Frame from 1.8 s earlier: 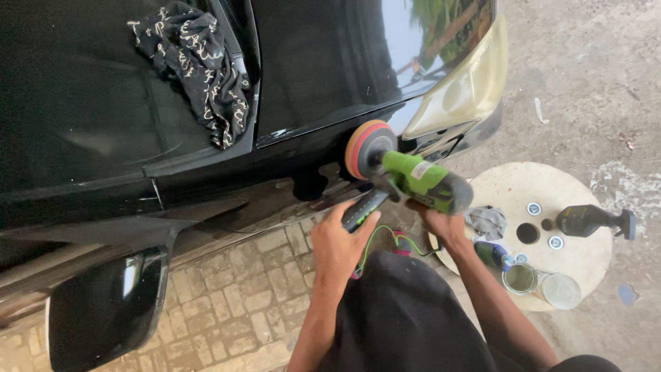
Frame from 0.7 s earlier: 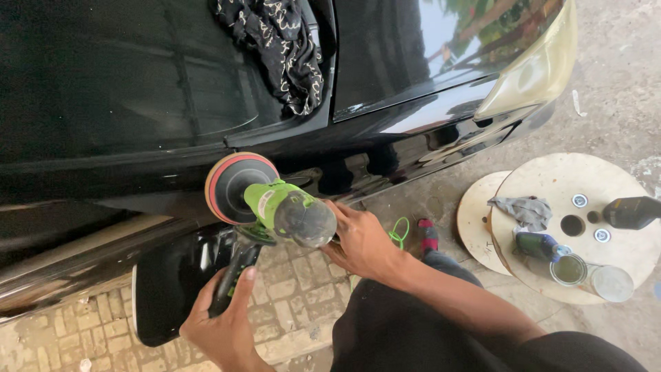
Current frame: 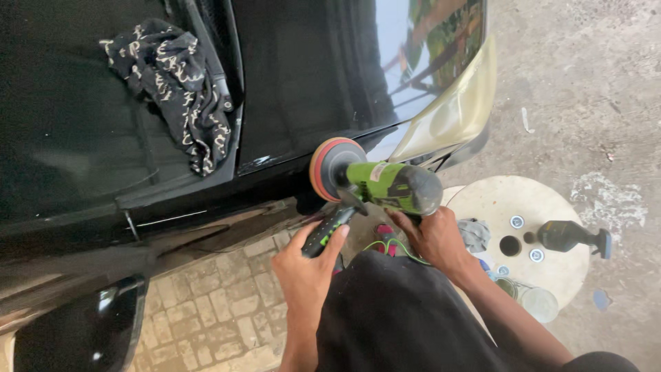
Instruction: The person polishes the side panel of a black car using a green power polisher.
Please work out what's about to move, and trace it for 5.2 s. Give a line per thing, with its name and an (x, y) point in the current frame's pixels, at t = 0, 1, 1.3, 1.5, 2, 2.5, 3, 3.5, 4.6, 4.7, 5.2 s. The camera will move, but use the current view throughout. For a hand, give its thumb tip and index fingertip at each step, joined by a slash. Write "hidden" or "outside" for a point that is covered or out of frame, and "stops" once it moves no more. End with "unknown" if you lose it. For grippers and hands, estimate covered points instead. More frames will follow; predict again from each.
green power polisher: (372, 179) (414, 170) (429, 155) (397, 172) (252, 223) (231, 254) (239, 265) (265, 264) (256, 242) (270, 241) (294, 225)
left hand: (342, 229)/(324, 224) (392, 210)/(370, 207) (400, 189)/(380, 183) (362, 213)/(340, 204) (222, 285)/(211, 278) (244, 300)/(234, 291) (280, 293)/(271, 283) (302, 285)/(288, 272) (282, 275)/(286, 265) (289, 272)/(293, 262) (288, 273)/(279, 262)
right hand: (393, 214)/(398, 205) (430, 201)/(435, 186) (439, 185)/(444, 181) (411, 203)/(415, 191) (292, 256)/(297, 241) (253, 287)/(229, 252) (244, 291)/(222, 264) (283, 275)/(256, 258) (282, 260)/(265, 228) (297, 256)/(277, 227) (331, 254)/(321, 219)

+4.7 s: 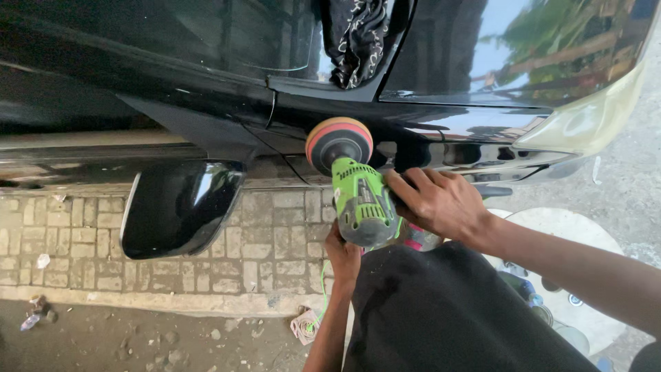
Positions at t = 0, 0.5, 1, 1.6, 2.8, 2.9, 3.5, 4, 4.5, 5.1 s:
green power polisher: (356, 189) (390, 181) (376, 170) (510, 172) (494, 159) (522, 161) (503, 169) (362, 195) (483, 208) (444, 212)
left hand: (353, 227)/(356, 221) (365, 225)/(355, 213) (344, 216)/(324, 209) (475, 195)/(452, 180) (458, 186)/(432, 174) (490, 183)/(462, 173) (459, 193)/(436, 178) (331, 233)/(315, 217) (451, 228)/(435, 212) (411, 232)/(395, 216)
right hand: (395, 207)/(391, 173) (418, 218)/(427, 181) (405, 214)/(411, 190) (502, 204)/(506, 209) (490, 197)/(498, 196) (515, 195)/(521, 195) (492, 197)/(507, 187) (382, 232)/(391, 203) (467, 233)/(472, 225) (431, 235)/(441, 222)

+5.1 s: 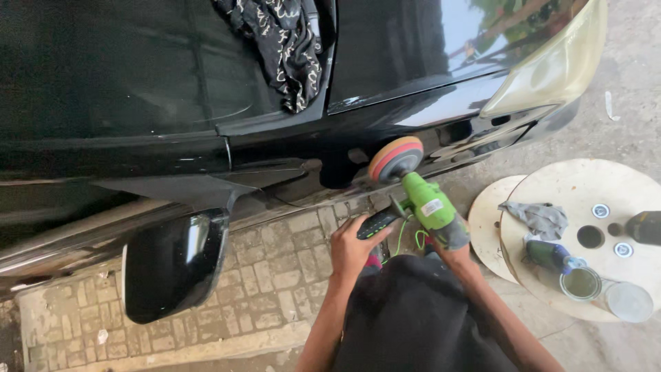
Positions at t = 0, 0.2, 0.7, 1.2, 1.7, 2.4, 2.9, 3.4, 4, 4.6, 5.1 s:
green power polisher: (426, 198) (368, 219) (338, 230) (450, 206) (449, 201) (371, 221) (356, 225) (345, 230) (333, 230) (383, 216) (385, 213)
left hand: (389, 229)/(370, 216) (336, 248)/(321, 238) (315, 260)/(302, 253) (419, 223)/(401, 213) (414, 216)/(394, 205) (343, 248)/(328, 241) (332, 256)/(320, 246) (321, 259)/(309, 255) (314, 262)/(303, 258) (357, 240)/(343, 233) (367, 243)/(348, 242)
right hand: (424, 224)/(431, 208) (376, 250)/(379, 227) (354, 255)/(354, 229) (453, 234)/(455, 220) (452, 224)/(453, 207) (381, 249)/(382, 225) (367, 251)/(370, 226) (360, 252)/(359, 228) (350, 251)/(348, 230) (387, 237)/(390, 221) (392, 235)/(394, 220)

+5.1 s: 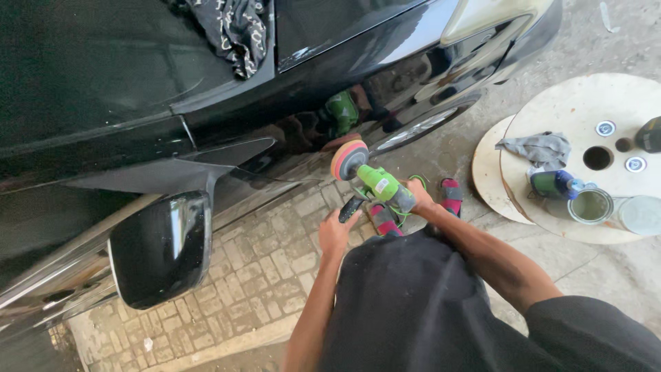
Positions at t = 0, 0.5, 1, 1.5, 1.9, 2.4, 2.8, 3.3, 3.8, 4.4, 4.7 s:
green power polisher: (375, 180) (434, 150) (478, 127) (478, 127) (426, 158) (357, 194) (401, 166) (483, 112) (437, 133) (309, 196) (332, 178)
left hand: (360, 211)/(343, 214) (418, 176)/(398, 182) (460, 150)/(436, 155) (458, 150)/(434, 154) (407, 183)/(388, 186) (345, 226)/(331, 230) (383, 199)/(365, 202) (462, 139)/(435, 139) (416, 164)/(394, 168) (290, 232)/(282, 231) (314, 217)/(303, 216)
right hand: (387, 202)/(387, 187) (437, 178)/(442, 168) (473, 156)/(474, 144) (470, 156)/(473, 143) (430, 181)/(432, 168) (379, 212)/(371, 188) (417, 189)/(412, 171) (479, 144)/(480, 134) (445, 167)/(451, 154) (347, 224)/(336, 196) (361, 207)/(358, 183)

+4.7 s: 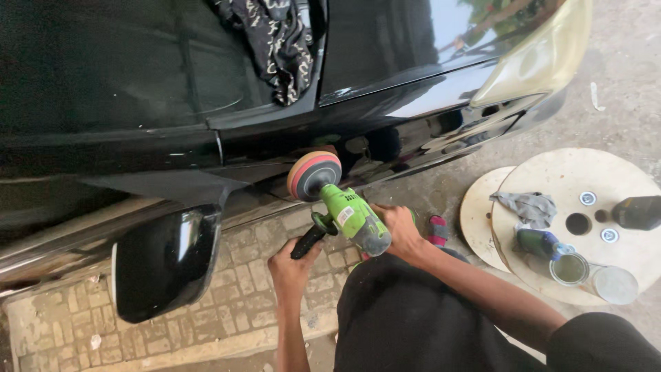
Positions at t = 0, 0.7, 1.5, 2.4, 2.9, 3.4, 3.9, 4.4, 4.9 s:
green power polisher: (341, 206) (466, 161) (307, 208) (496, 131) (402, 151) (270, 186) (412, 136) (514, 97) (361, 118)
left hand: (319, 242)/(306, 239) (440, 190)/(410, 183) (282, 251)/(264, 250) (462, 162)/(437, 152) (357, 198)/(336, 189) (235, 248)/(214, 249) (375, 178)/(353, 177) (481, 120)/(454, 120) (323, 173)/(307, 173)
right hand: (365, 238)/(365, 213) (457, 191)/(464, 181) (333, 239)/(331, 213) (491, 161)/(498, 162) (409, 185)/(417, 166) (302, 223)/(307, 211) (423, 168)/(429, 157) (511, 127)/(520, 138) (377, 149)/(385, 130)

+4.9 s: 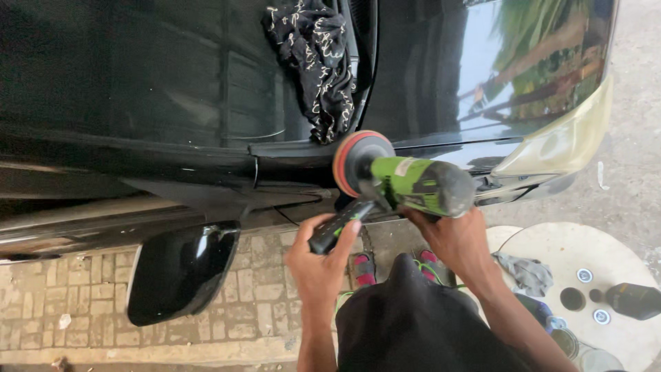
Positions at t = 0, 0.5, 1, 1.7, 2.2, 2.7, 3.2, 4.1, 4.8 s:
green power polisher: (397, 178) (321, 194) (508, 171) (429, 204) (297, 234) (405, 240) (368, 245) (433, 245) (529, 219)
left hand: (352, 224)/(335, 218) (278, 251)/(259, 250) (473, 196)/(445, 189) (381, 244)/(361, 229) (271, 284)/(260, 273) (371, 271)/(362, 259) (336, 273)/(332, 261) (408, 268)/(394, 264) (511, 237)/(493, 231)
right hand: (406, 209)/(415, 191) (340, 228)/(355, 221) (502, 197)/(508, 187) (428, 235)/(436, 216) (324, 268)/(327, 238) (413, 266)/(416, 249) (379, 267)/(384, 249) (434, 269)/(438, 251) (497, 234)/(498, 229)

